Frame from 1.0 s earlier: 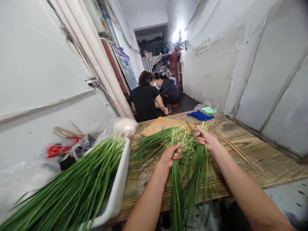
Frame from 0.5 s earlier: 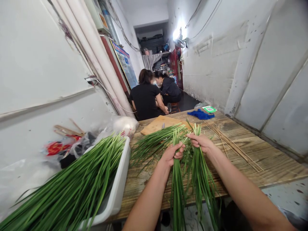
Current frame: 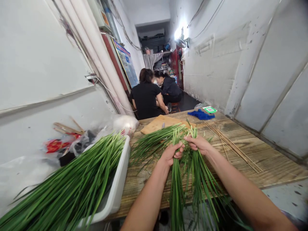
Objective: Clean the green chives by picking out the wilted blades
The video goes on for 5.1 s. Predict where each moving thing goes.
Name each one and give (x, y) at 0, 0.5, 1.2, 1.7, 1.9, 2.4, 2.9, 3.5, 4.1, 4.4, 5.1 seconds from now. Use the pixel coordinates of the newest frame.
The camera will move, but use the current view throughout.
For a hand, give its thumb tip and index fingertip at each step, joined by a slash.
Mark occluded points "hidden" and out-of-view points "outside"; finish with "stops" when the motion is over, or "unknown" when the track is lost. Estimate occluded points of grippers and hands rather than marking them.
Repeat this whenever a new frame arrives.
bunch of green chives: (199, 169) (199, 163) (200, 172) (200, 170) (199, 168) (199, 166) (200, 171) (200, 170) (202, 167) (202, 168) (199, 169)
left hand: (184, 143)/(184, 147) (183, 143)/(183, 147) (187, 147)/(190, 150) (185, 144)/(186, 146) (185, 144)/(186, 147) (178, 138)/(179, 141) (184, 141)/(186, 145) stops
right hand: (184, 138)/(190, 141) (194, 127)/(197, 131) (184, 136)/(189, 140) (185, 134)/(191, 138) (189, 131)/(195, 134) (192, 131)/(197, 129) (184, 137)/(186, 140) (184, 139)/(190, 141) (190, 131)/(194, 134) (189, 133)/(193, 135) (186, 136)/(190, 138)

